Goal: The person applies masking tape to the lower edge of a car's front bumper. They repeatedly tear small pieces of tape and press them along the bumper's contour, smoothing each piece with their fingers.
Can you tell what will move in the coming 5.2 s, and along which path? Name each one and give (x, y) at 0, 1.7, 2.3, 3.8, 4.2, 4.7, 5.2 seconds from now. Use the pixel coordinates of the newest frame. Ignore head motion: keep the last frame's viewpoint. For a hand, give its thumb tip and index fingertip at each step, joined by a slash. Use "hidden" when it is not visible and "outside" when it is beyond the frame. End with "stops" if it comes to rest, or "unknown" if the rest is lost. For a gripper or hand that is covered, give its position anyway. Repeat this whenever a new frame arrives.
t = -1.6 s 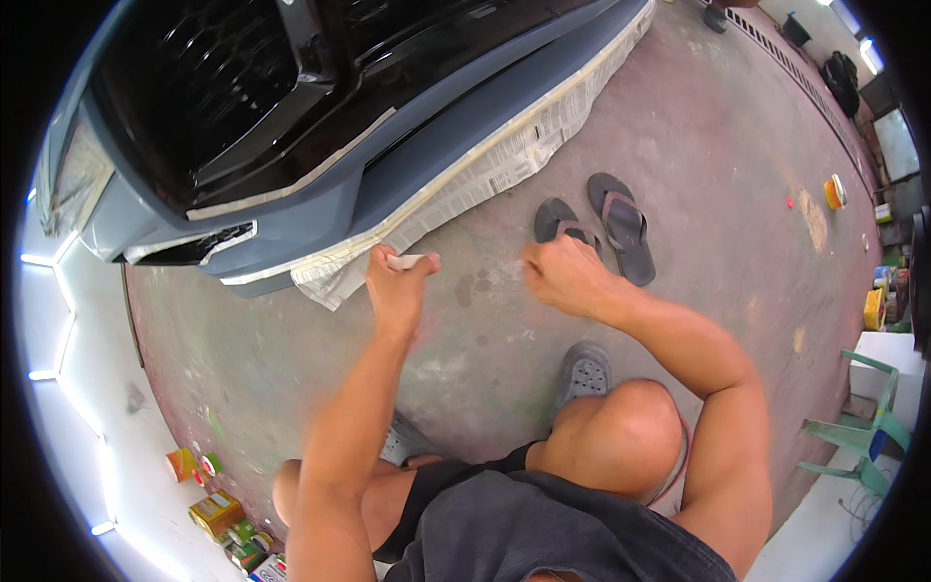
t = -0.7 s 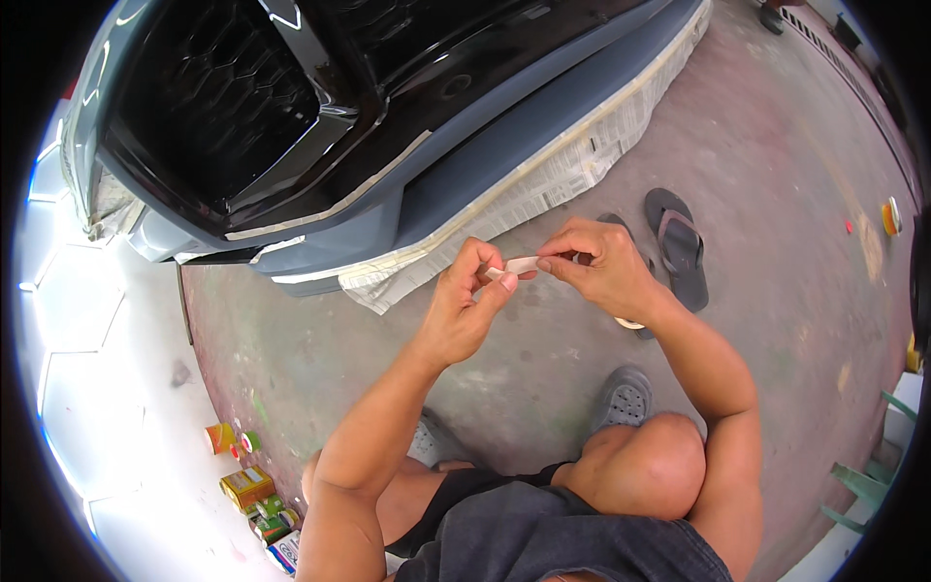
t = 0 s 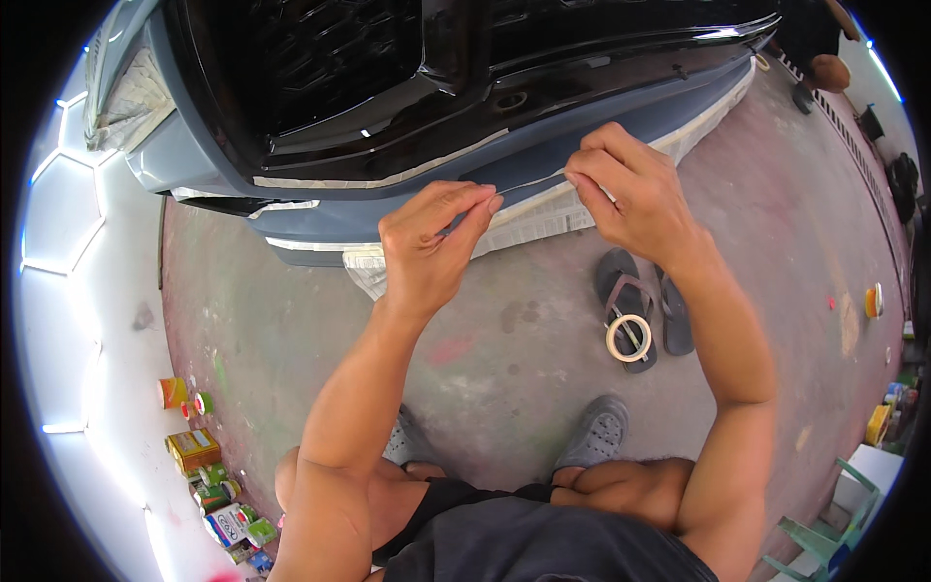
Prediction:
short masking tape strip: (529, 183) (527, 139) (530, 132) stops
left hand: (495, 204)/(490, 190) (480, 166)/(493, 153) (486, 162)/(493, 146) stops
right hand: (575, 177)/(581, 174) (578, 138)/(568, 129) (580, 131)/(570, 120) stops

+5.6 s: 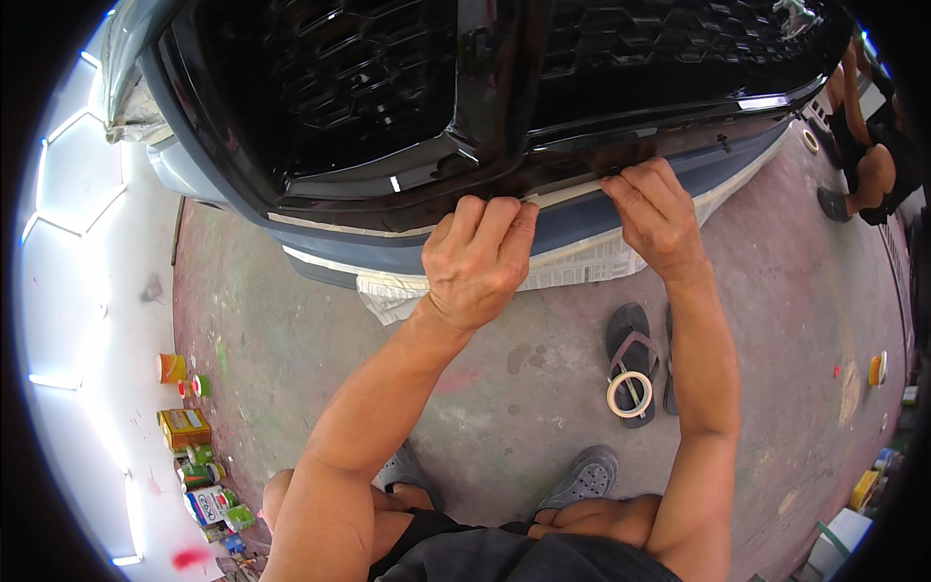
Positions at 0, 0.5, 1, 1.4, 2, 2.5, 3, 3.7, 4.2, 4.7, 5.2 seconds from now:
short masking tape strip: (566, 194) (566, 195) (567, 195) (571, 198) (571, 194) (568, 193) (570, 192) (572, 185) (560, 181) (559, 168) (551, 173)
left hand: (519, 217)/(527, 205) (517, 219)/(527, 206) (517, 220)/(526, 205) (518, 220)/(525, 207) (520, 218)/(528, 207) (519, 219)/(530, 206) (523, 220)/(530, 204) (526, 209)/(528, 200) (531, 210)/(530, 199) (527, 201)/(525, 197) (466, 227)/(465, 225)
right hand: (620, 194)/(608, 177) (620, 194)/(608, 178) (617, 194)/(609, 181) (623, 197)/(616, 185) (622, 197)/(616, 183) (622, 194)/(613, 181) (622, 194)/(614, 181) (623, 179)/(625, 173) (610, 184)/(610, 179) (604, 174)/(614, 171) (595, 188)/(632, 195)

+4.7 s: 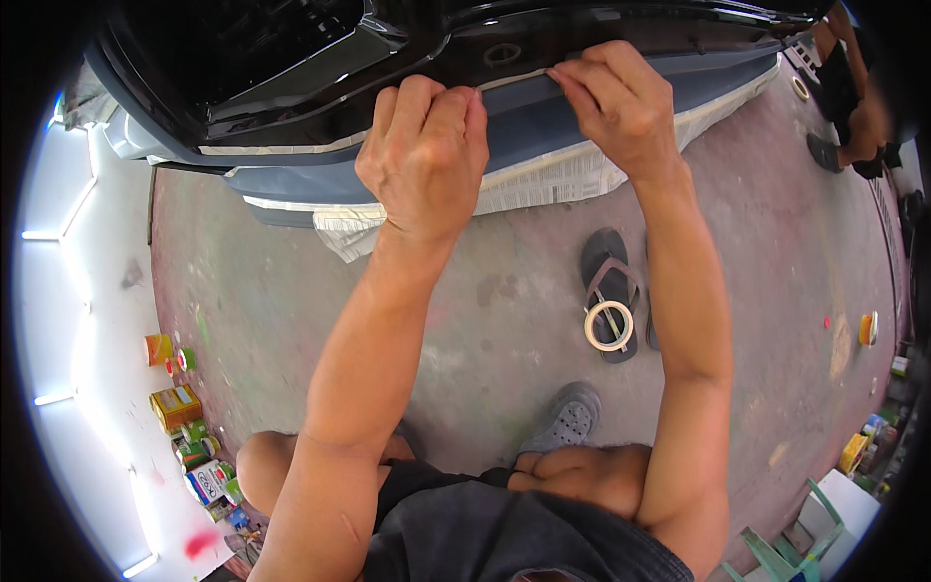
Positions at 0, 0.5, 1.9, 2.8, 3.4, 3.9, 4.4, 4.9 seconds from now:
left hand: (470, 104)/(466, 98) (401, 133)/(396, 128) (310, 318)/(304, 312) (307, 306)/(299, 301) (283, 304)/(278, 298) (276, 300)/(272, 294) stops
right hand: (558, 75)/(568, 69) (548, 88)/(590, 93) (554, 74)/(611, 91) (498, 89)/(538, 94) (565, 77)/(614, 84) (583, 78)/(626, 98) (576, 86)/(632, 105) (489, 94)/(545, 94)

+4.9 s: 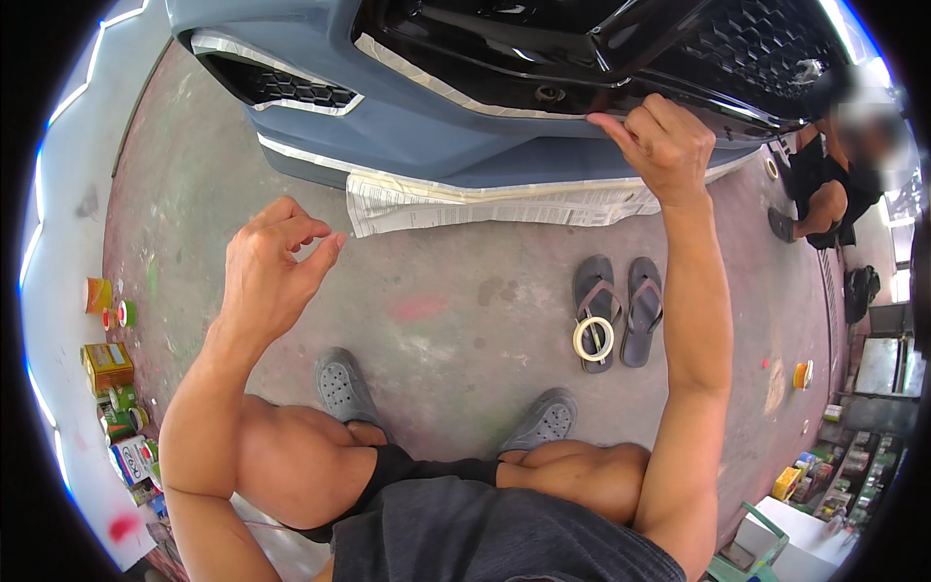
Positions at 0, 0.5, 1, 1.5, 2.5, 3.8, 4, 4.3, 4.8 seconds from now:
masking tape roll: (594, 339) (594, 339) (594, 339) (594, 339) (616, 283) (569, 320) (574, 323) (575, 321) (562, 353)
left hand: (334, 239)/(322, 234) (340, 242)/(330, 232) (366, 295)/(366, 252) (370, 292)/(375, 251) (575, 254)/(574, 233) (575, 293)/(562, 278) (582, 307)/(570, 282) (581, 312)/(576, 297) (575, 315)/(564, 296)
right hand: (596, 121)/(643, 138) (595, 139)/(636, 165) (534, 252)/(564, 264) (613, 309)/(620, 300) (614, 297)/(615, 281) (569, 322)/(585, 274) (573, 320)/(592, 273) (576, 315)/(592, 273) (565, 322)/(552, 322)

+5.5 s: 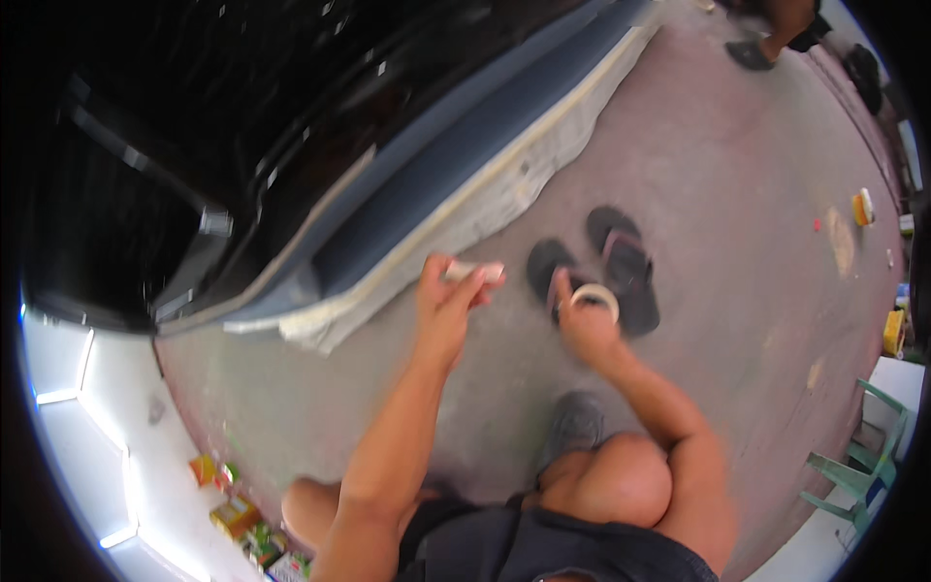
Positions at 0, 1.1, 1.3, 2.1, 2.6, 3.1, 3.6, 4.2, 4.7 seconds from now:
short masking tape strip: (465, 271) (449, 208) (434, 219) (441, 200) (476, 180) (399, 152) (402, 140) stops
left hand: (477, 269)/(459, 262) (423, 208)/(421, 206) (411, 233)/(411, 225) (406, 207)/(405, 206) (445, 204)/(442, 196) (372, 192)/(372, 186) (375, 183)/(373, 175) (382, 182)/(381, 166) (374, 183)/(375, 168)
right hand: (565, 307)/(565, 272) (518, 209)/(504, 179) (492, 211)/(479, 191) (476, 192)/(482, 185) (516, 159)/(516, 154) (457, 132)/(435, 125) (460, 118)/(438, 111) stops

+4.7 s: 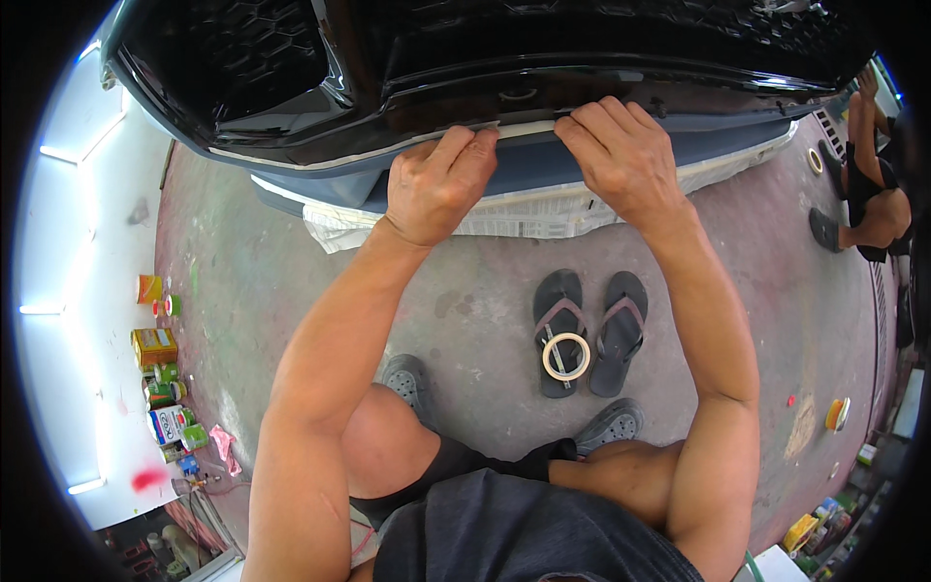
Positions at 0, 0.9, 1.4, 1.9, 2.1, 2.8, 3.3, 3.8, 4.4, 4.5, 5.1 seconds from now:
right hand: (577, 143)/(566, 125) (570, 142)/(569, 129) (562, 151)/(560, 138) (576, 144)/(564, 125) (578, 140)/(566, 123) (578, 143)/(565, 122) (576, 142)/(564, 121) (575, 139)/(565, 124) (579, 135)/(570, 124) (578, 134)/(571, 126) (565, 126)/(573, 128)

